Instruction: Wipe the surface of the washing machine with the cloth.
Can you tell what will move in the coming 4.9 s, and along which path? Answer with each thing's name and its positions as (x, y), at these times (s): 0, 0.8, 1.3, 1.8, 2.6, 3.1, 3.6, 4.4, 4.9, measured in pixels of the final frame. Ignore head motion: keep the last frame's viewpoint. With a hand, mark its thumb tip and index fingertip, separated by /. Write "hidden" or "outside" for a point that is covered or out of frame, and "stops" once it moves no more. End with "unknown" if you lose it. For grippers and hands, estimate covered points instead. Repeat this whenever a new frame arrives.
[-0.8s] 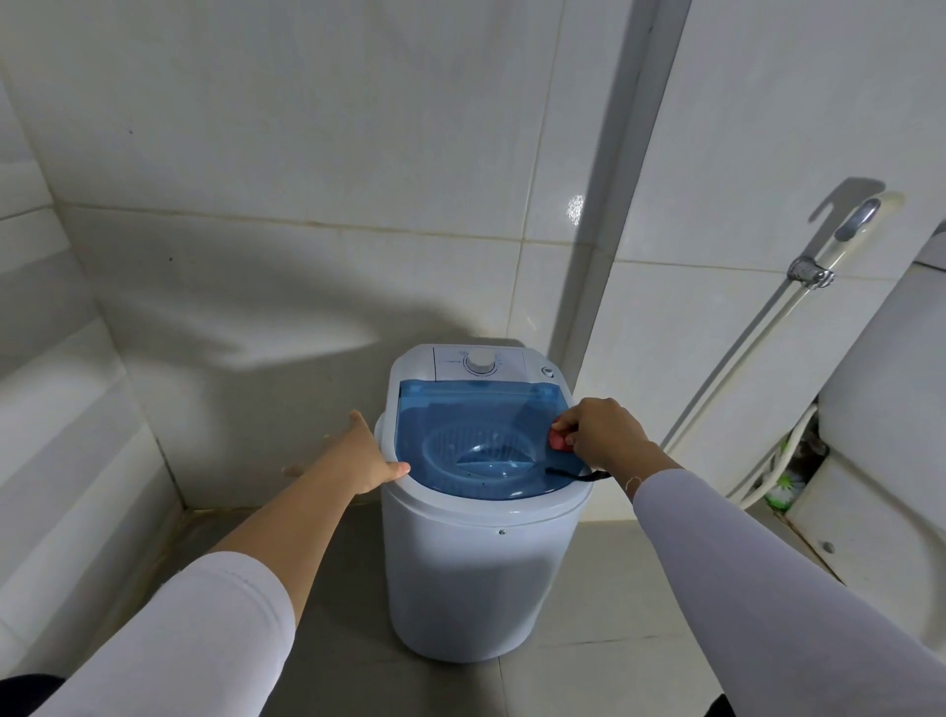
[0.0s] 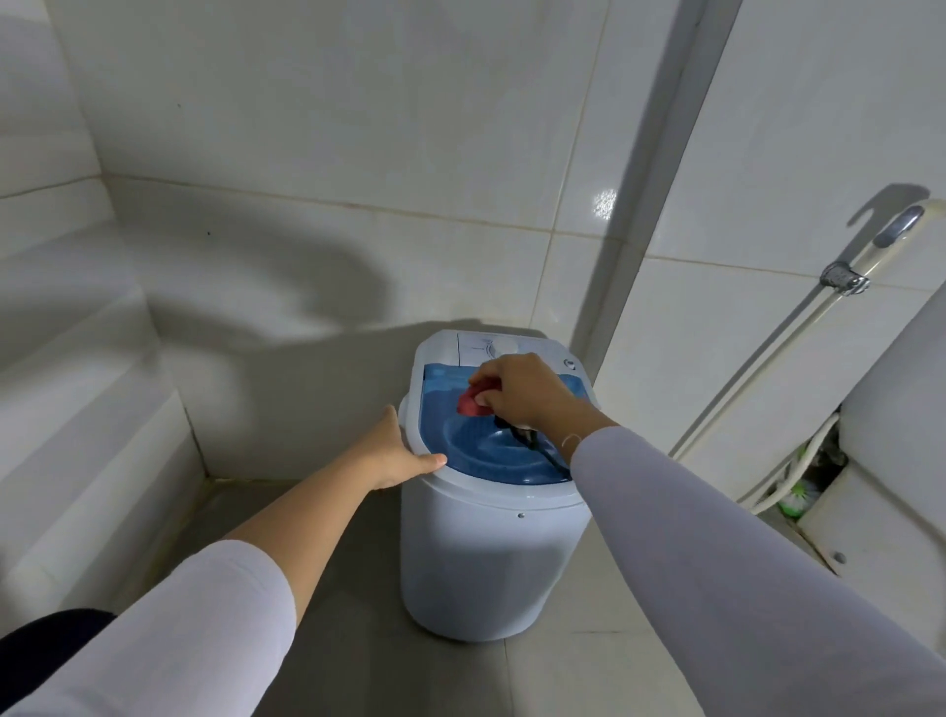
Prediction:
red cloth with black trim: (476, 401) (439, 435) (493, 442) (552, 451) (506, 436) (457, 462) (517, 470) (609, 458) (532, 425)
left hand: (442, 458)/(401, 413) (454, 470)/(377, 400) (453, 471)/(376, 399) (447, 470)/(377, 401) (405, 411)/(378, 402) (424, 430)/(372, 408) (452, 474)/(384, 407) (455, 469)/(415, 415) (461, 468)/(422, 402)
right hand: (483, 394)/(471, 383) (443, 433)/(428, 425) (501, 436)/(483, 431) (563, 450)/(543, 446) (514, 425)/(492, 421) (464, 457)/(440, 453) (522, 466)/(504, 456) (613, 460)/(605, 439) (556, 451)/(540, 427)

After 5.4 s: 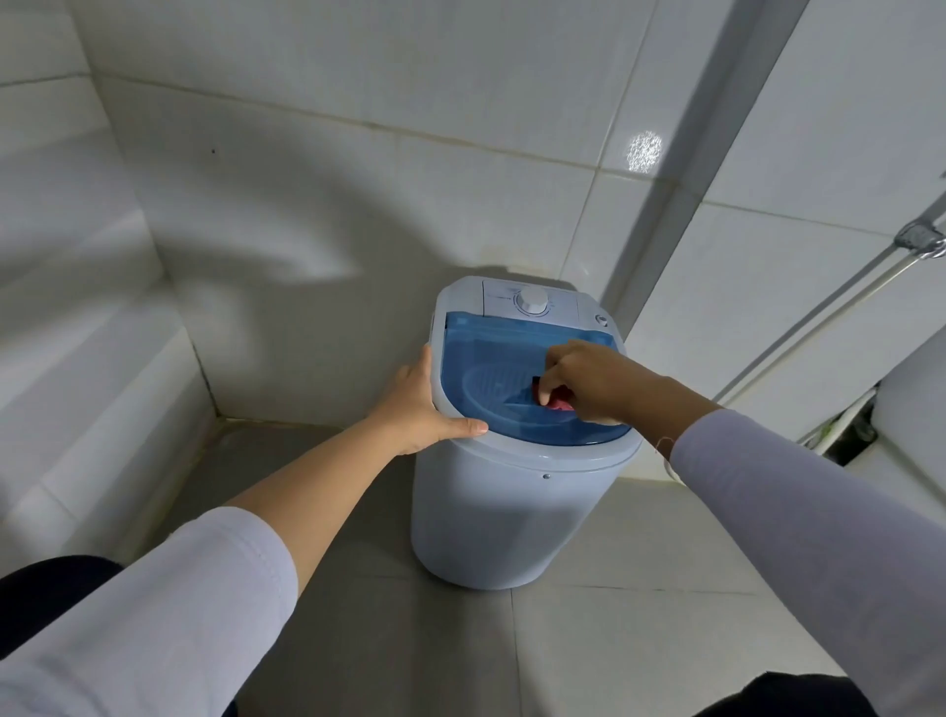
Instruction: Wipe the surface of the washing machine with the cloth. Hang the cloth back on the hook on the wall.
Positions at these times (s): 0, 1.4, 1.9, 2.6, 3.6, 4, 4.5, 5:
red cloth with black trim: (554, 396) (541, 403) (543, 386) (556, 361) (608, 200) (643, 48) hidden hidden
left hand: (492, 430)/(434, 341) (489, 431)/(433, 342) (486, 430)/(435, 340) (528, 342)/(524, 312) (572, 145)/(568, 151) (610, 26)/(612, 35) unknown
right hand: (561, 398)/(534, 394) (534, 397)/(519, 381) (537, 381)/(521, 374) (558, 323)/(551, 317) (633, 145)/(644, 147) outside unknown

